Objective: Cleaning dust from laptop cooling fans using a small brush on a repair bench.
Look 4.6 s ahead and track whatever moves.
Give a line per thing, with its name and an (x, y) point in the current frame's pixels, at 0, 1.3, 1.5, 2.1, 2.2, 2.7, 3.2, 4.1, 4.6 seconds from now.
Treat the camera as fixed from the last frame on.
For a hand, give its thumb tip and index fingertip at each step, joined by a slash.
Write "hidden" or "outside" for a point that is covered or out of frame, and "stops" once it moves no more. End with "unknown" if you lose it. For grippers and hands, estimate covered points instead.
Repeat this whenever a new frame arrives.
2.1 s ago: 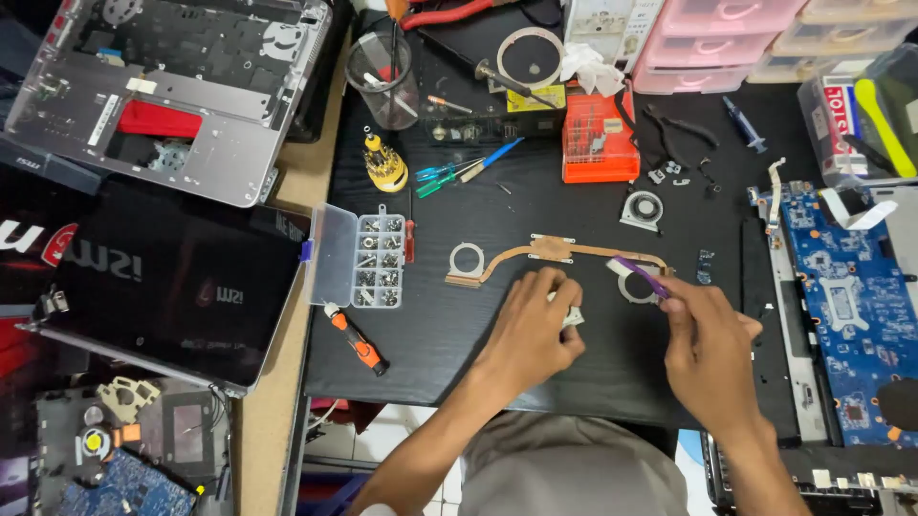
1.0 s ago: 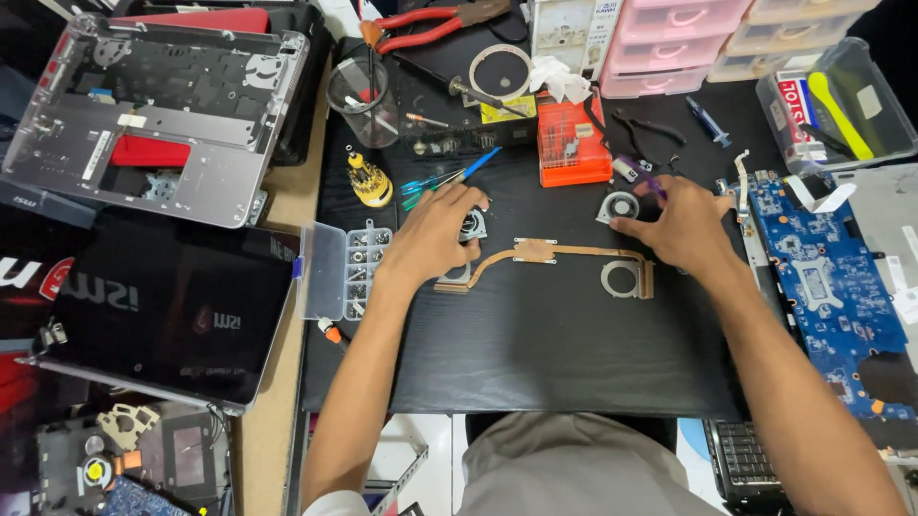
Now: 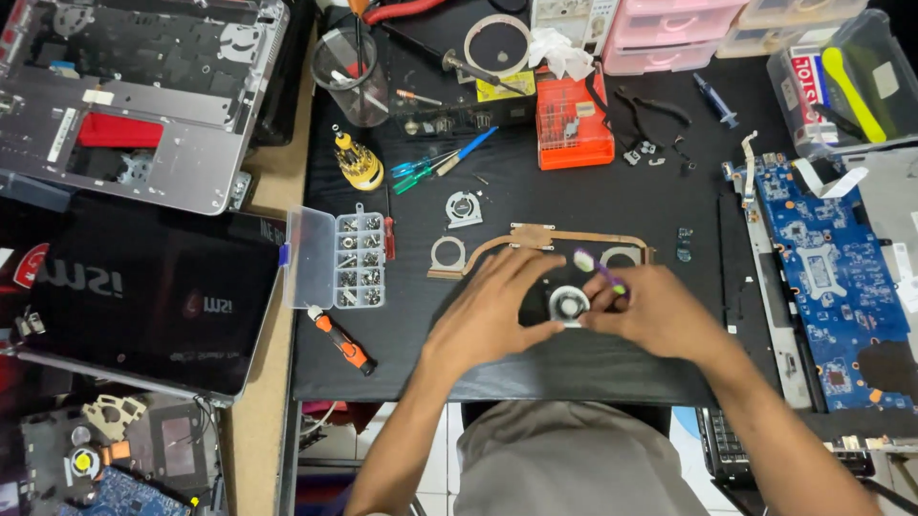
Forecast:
purple toothbrush: (605, 275) (584, 340) (584, 355) (598, 366) (589, 358) (575, 347) (593, 361) (562, 356) (632, 358)
small silver laptop cooling fan: (568, 305) (555, 313) stops
left hand: (559, 325)/(565, 263) (555, 341)/(550, 295) (563, 345)/(543, 304) (567, 351)/(568, 297) (569, 352)/(568, 297) (569, 354)/(559, 298) (544, 337)/(557, 300) (545, 339)/(555, 300) (557, 344)/(561, 296)
right hand: (583, 323)/(588, 309) (612, 353)/(578, 334) (599, 369)/(586, 356) (610, 375)/(600, 369) (599, 365)/(589, 355) (593, 361)/(583, 349) (604, 370)/(595, 359) (567, 367)/(569, 380) (640, 375)/(625, 351)

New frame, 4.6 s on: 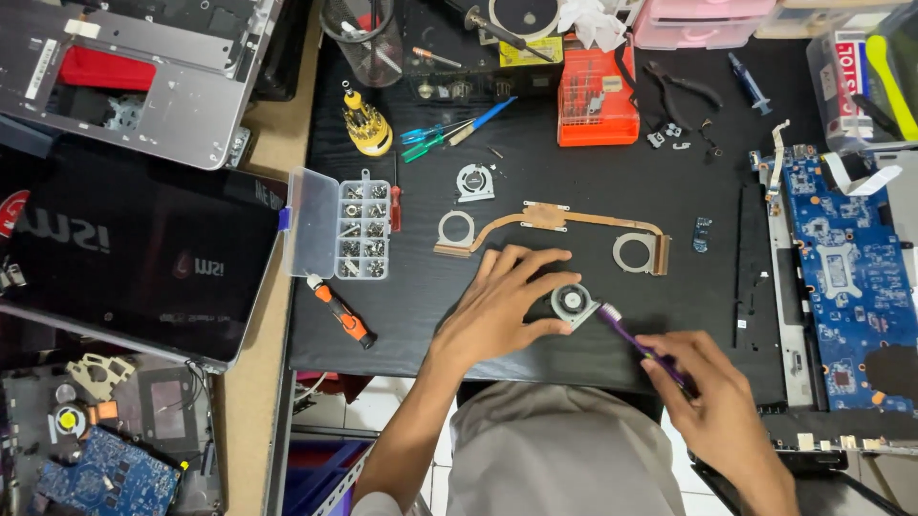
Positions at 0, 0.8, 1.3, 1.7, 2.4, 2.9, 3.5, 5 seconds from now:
purple toothbrush: (644, 348) (638, 335) (610, 359) (618, 347) (622, 344) (638, 347) (616, 318) (614, 304)
left hand: (571, 330)/(578, 281) (567, 325)/(581, 284) (565, 325)/(583, 285) (568, 326)/(584, 286) (568, 325)/(584, 285) (566, 326)/(581, 287) (562, 323)/(582, 282) (589, 315)/(574, 269)
right hand: (652, 366)/(637, 340) (658, 358)/(642, 326) (652, 374)/(625, 343) (635, 365)/(617, 341) (641, 364)/(624, 346) (652, 358)/(638, 340) (624, 336)/(614, 317) (627, 350)/(619, 313)

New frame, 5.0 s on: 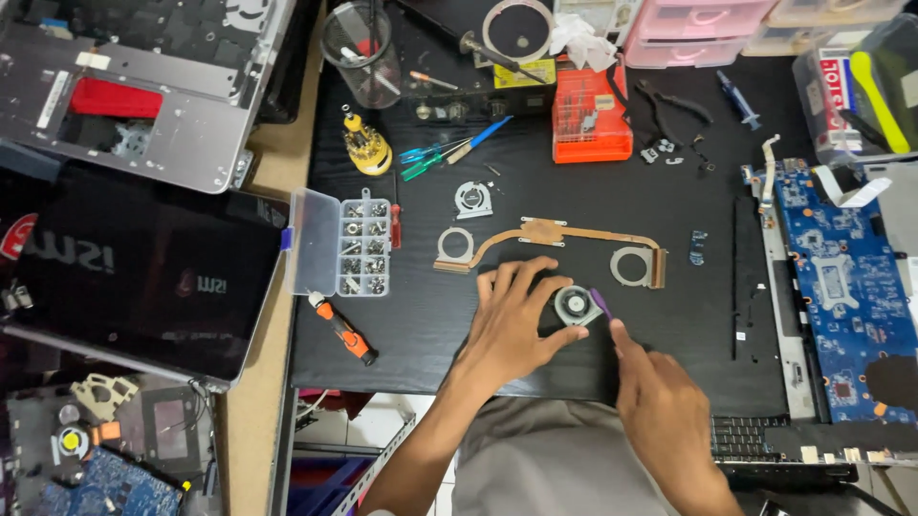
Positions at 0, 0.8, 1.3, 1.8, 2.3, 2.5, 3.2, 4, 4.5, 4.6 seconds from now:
purple toothbrush: (611, 318) (588, 304) (612, 287) (607, 280) (615, 313) (606, 308) (624, 328) (604, 306) (603, 310) (605, 321)
right hand: (626, 365)/(616, 327) (648, 344)/(593, 300) (674, 301)/(621, 281) (667, 284)/(616, 273) (647, 338)/(623, 308) (626, 328)/(610, 308) (635, 346)/(634, 342) (613, 317)/(619, 321) (614, 313)/(614, 319) (614, 325)/(613, 322)

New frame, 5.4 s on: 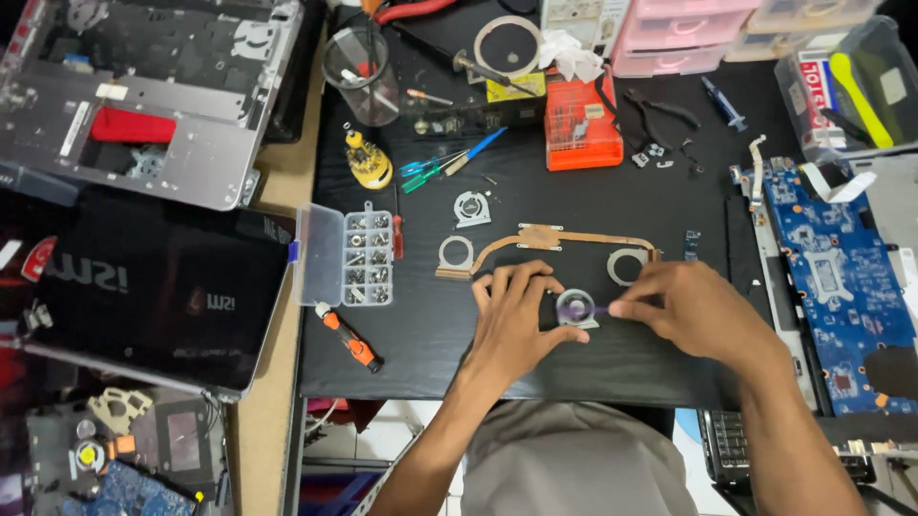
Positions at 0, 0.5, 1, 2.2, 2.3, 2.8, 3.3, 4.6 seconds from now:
purple toothbrush: (602, 310) (599, 305) (625, 305) (605, 357) (606, 362) (612, 376) (609, 372) (623, 382)
right hand: (611, 311)/(613, 315) (607, 307)/(613, 312) (638, 312)/(638, 312) (601, 345)/(606, 380) (603, 349)/(600, 380) (606, 359)/(604, 385) (602, 355)/(605, 379) (619, 367)/(608, 372)

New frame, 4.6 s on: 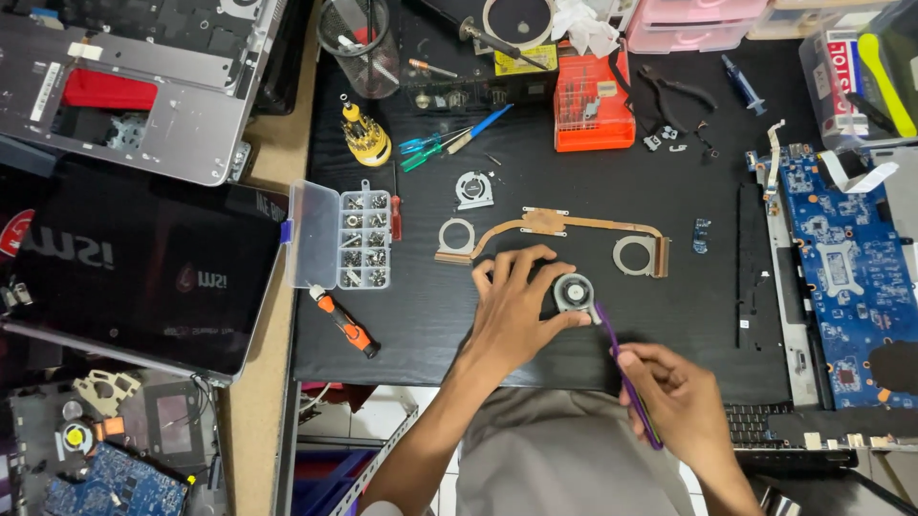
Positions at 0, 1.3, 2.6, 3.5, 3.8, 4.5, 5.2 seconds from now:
purple toothbrush: (625, 373) (614, 340) (602, 272) (652, 323) (655, 334) (650, 346) (615, 345)
left hand: (589, 316)/(571, 271) (587, 322)/(568, 272) (592, 325)/(556, 272) (591, 321)/(575, 270) (590, 321)/(574, 271) (589, 322)/(573, 273) (563, 317)/(570, 274)
right hand: (622, 358)/(610, 363) (611, 323)/(610, 326) (610, 262)/(630, 277) (668, 337)/(653, 315) (663, 345)/(658, 329) (661, 359)/(655, 341) (625, 368)/(618, 342)

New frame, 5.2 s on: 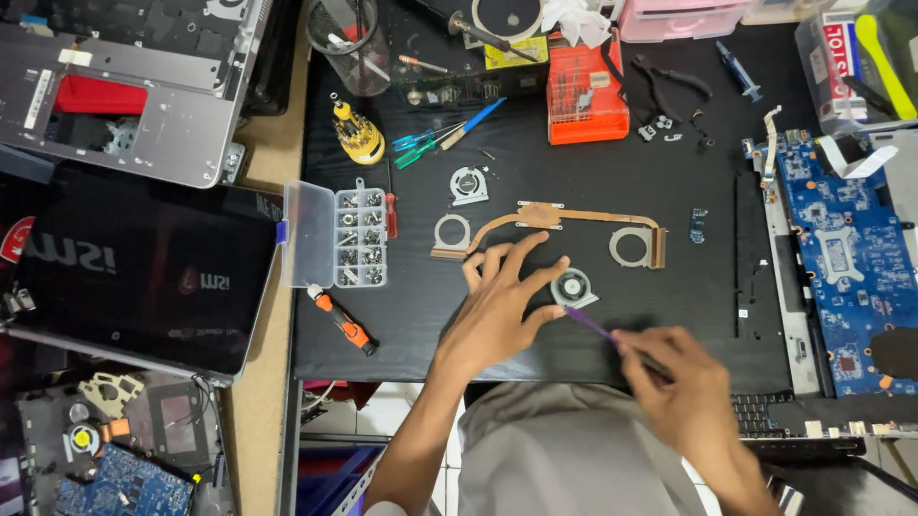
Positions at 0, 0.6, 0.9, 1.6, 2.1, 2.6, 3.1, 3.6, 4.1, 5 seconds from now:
purple toothbrush: (614, 338) (622, 329) (636, 315) (641, 324) (611, 336) (588, 317) (599, 325) (603, 310) (606, 289) (614, 269)
right hand: (625, 361)/(618, 335) (630, 345)/(622, 325) (641, 325)/(636, 309) (651, 335)/(639, 318) (620, 345)/(608, 328) (594, 329)/(586, 313) (609, 335)/(596, 315) (614, 322)/(599, 308) (633, 301)/(613, 283) (669, 276)/(623, 259)

